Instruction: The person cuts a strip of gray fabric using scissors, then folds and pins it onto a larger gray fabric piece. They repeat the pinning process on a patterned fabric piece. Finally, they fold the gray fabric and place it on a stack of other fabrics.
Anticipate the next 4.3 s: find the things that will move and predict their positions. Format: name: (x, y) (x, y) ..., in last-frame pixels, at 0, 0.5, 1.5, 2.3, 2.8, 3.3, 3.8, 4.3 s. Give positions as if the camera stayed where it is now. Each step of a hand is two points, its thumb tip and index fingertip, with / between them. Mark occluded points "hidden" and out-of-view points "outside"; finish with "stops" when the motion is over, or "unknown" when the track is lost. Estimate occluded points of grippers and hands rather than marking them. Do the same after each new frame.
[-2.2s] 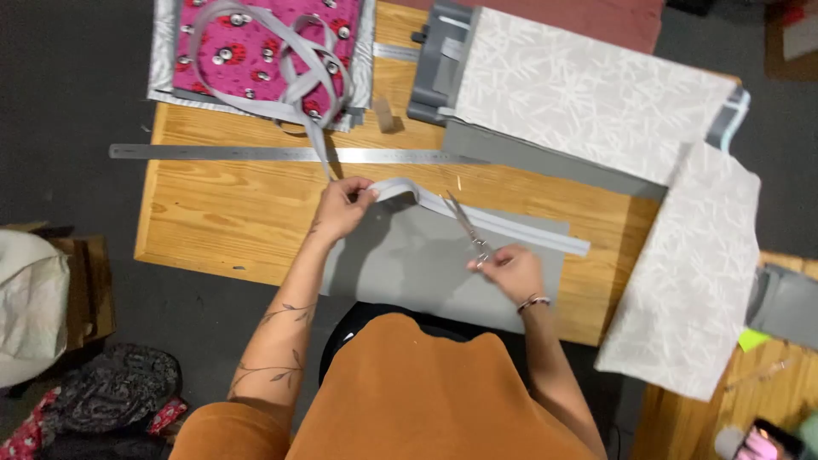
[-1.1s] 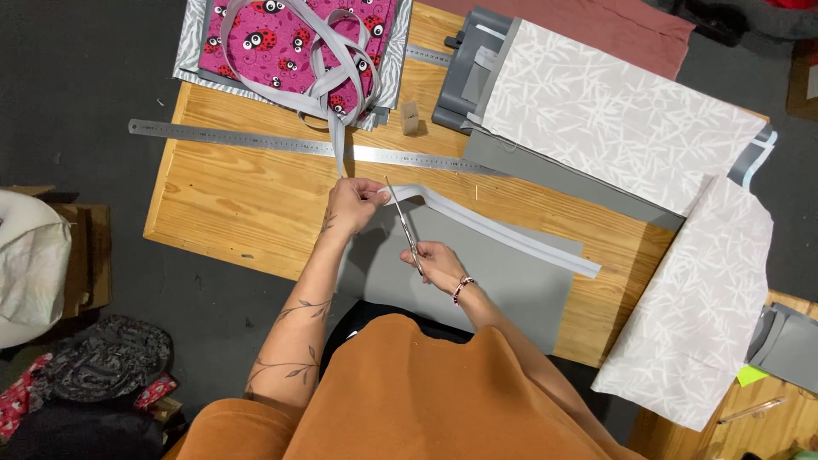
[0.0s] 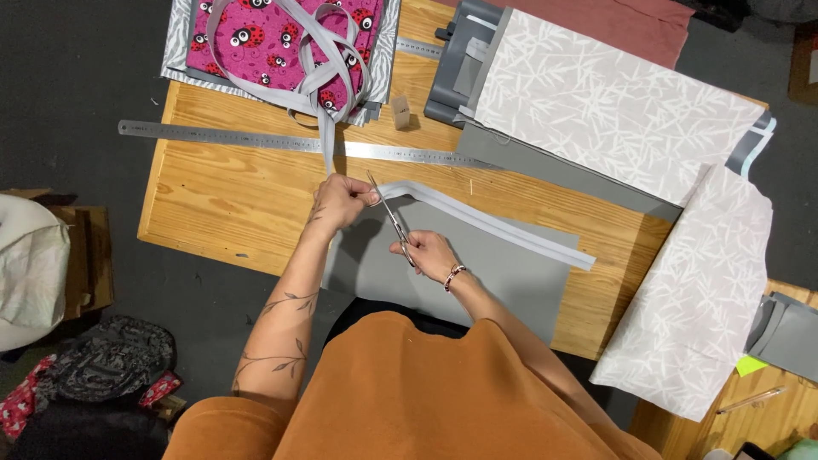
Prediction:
metal scissors: (396, 226) (394, 228) (622, 177) (603, 219) stops
short gray zipper strip: (486, 222) (484, 221) (478, 219) (467, 214) (469, 214) (461, 218) (455, 223) (454, 223)
left hand: (376, 198)/(374, 190) (374, 204)/(373, 197) (350, 138)/(347, 125) (383, 206)/(374, 207) (414, 217)/(400, 182) (405, 229)/(397, 197) (391, 223)/(370, 194) (381, 224)/(355, 197)
right hand: (388, 246)/(412, 258) (384, 251)/(409, 259) (607, 198)/(621, 212) (471, 194)/(476, 195) (446, 221)/(446, 219) (439, 236)/(440, 234) stops

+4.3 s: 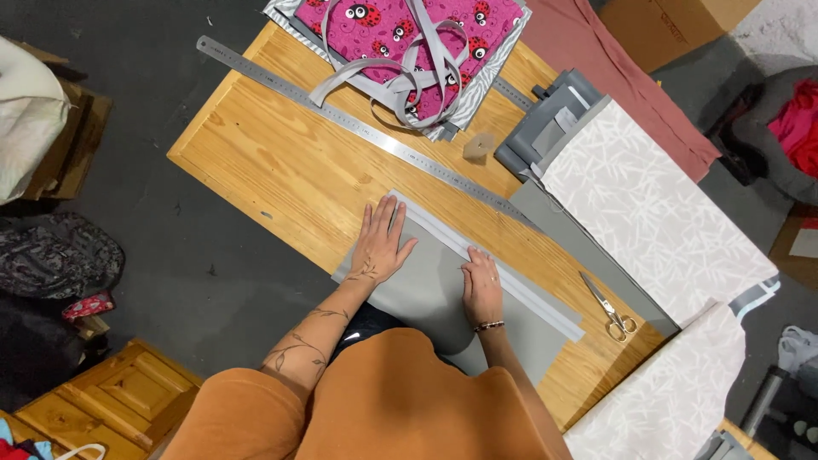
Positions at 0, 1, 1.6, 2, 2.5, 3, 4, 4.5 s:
left hand: (418, 238)/(406, 204) (399, 198)/(397, 196) (397, 198)/(395, 194) (397, 191)/(397, 189) (388, 183)/(386, 180) (462, 270)/(470, 252) (459, 270)/(471, 243) (457, 271)/(471, 241)
right hand: (461, 268)/(463, 267) (410, 210)/(412, 208) (409, 207)/(410, 205) (411, 206)/(411, 203) (480, 204)/(483, 204) (500, 222)/(507, 227) (516, 256)/(524, 256) (513, 258)/(520, 262)

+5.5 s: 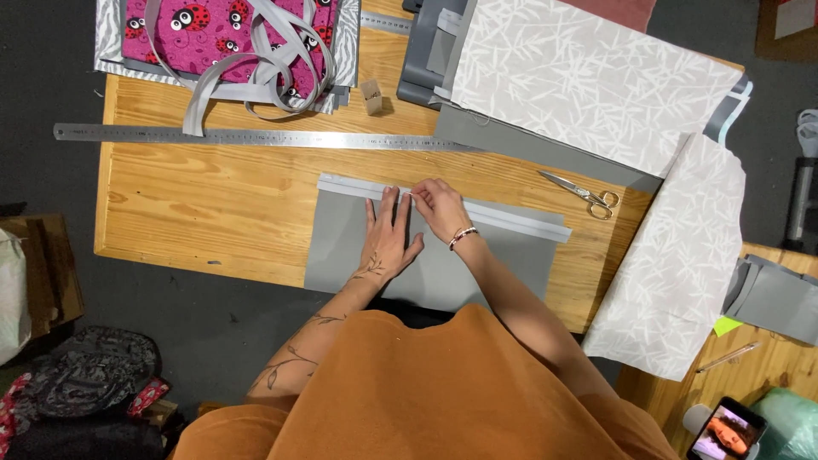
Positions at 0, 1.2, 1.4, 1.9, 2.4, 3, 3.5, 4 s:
left hand: (419, 233)/(409, 194) (365, 185)/(365, 173) (363, 184)/(362, 172) (386, 184)/(387, 187) (398, 192)/(402, 187) (393, 192)/(400, 185) (394, 188)/(401, 189) (398, 191)/(405, 192)

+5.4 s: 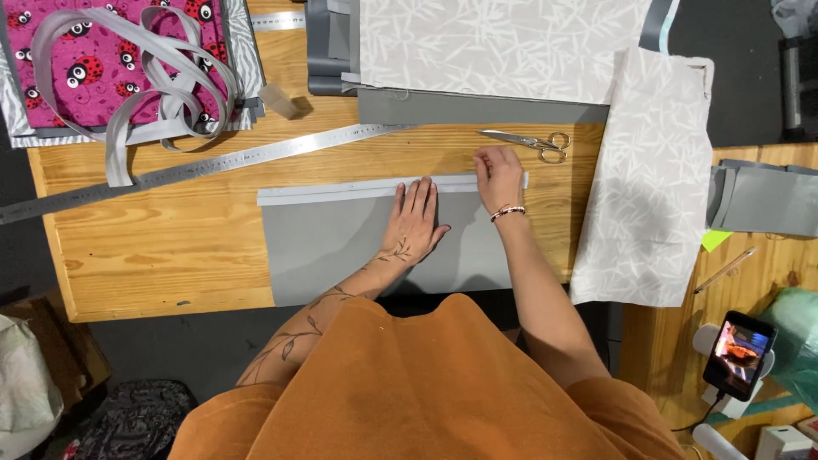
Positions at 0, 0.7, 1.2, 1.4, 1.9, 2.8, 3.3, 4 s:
left hand: (449, 227)/(434, 185) (449, 226)/(434, 185) (434, 215)/(427, 182) (436, 216)/(428, 183) (438, 214)/(430, 183) (424, 184)/(424, 185) (421, 180)/(429, 183) (376, 146)/(382, 145)
right hand: (479, 158)/(478, 155) (442, 187)/(442, 181) (442, 189)/(444, 184) (444, 189)/(444, 185) (440, 189)/(441, 183) (437, 188)/(437, 183) (441, 186)/(439, 184) (436, 175)/(445, 169)

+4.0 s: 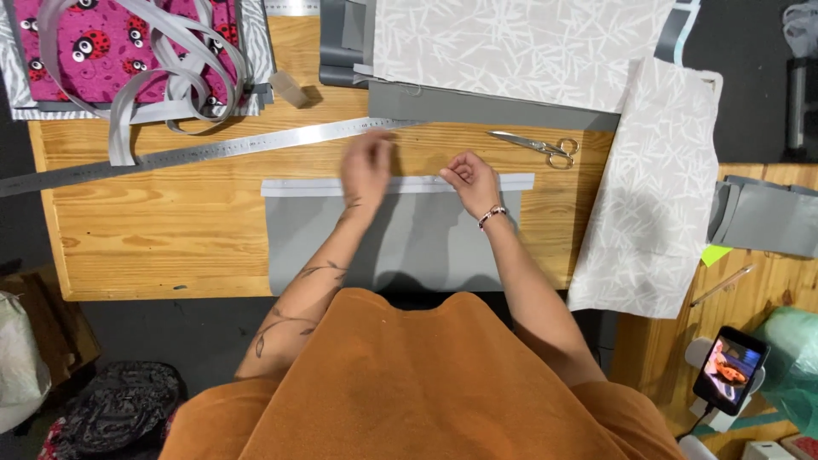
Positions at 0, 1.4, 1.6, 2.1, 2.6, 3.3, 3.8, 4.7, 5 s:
small translucent pin container: (288, 88) (363, 151) (340, 133) (356, 136) (367, 169) (362, 164) (360, 161) (366, 162) (359, 146)
left hand: (384, 139)/(391, 138) (375, 164)/(369, 137) (357, 144)/(345, 119) (364, 150)/(362, 122) (375, 177)/(387, 169) (363, 177)/(368, 151) (355, 177)/(365, 149) (368, 177)/(375, 149) (367, 160)/(366, 130)
right hand: (442, 172)/(451, 167) (392, 144)/(389, 134) (422, 141)/(421, 133) (443, 146)/(442, 138) (385, 180)/(389, 167) (402, 153)/(401, 146) (438, 160)/(437, 145) (384, 159)/(388, 149) (398, 150)/(395, 146)

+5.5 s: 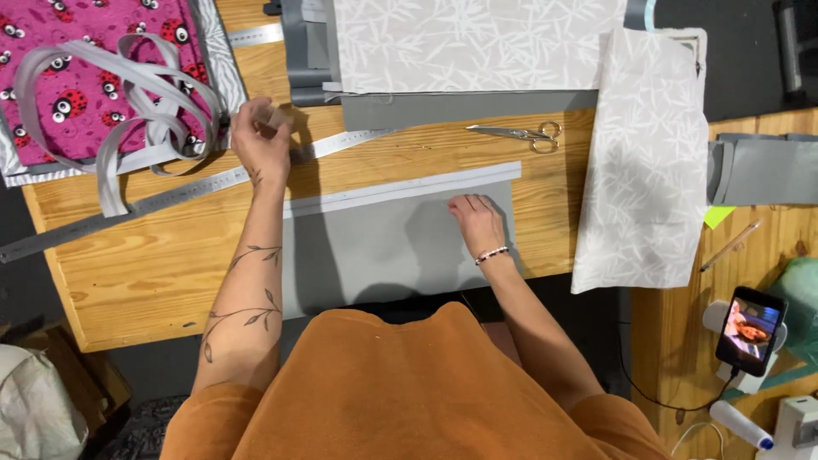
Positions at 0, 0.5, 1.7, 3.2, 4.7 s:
left hand: (289, 122)/(268, 101) (460, 221)/(452, 186) (491, 233)/(497, 186) (490, 234)/(489, 181) (433, 222)/(434, 199)
right hand: (449, 208)/(452, 206) (523, 174)/(519, 173) (504, 175)/(503, 170) (501, 171)/(501, 170) (496, 188)/(504, 166)

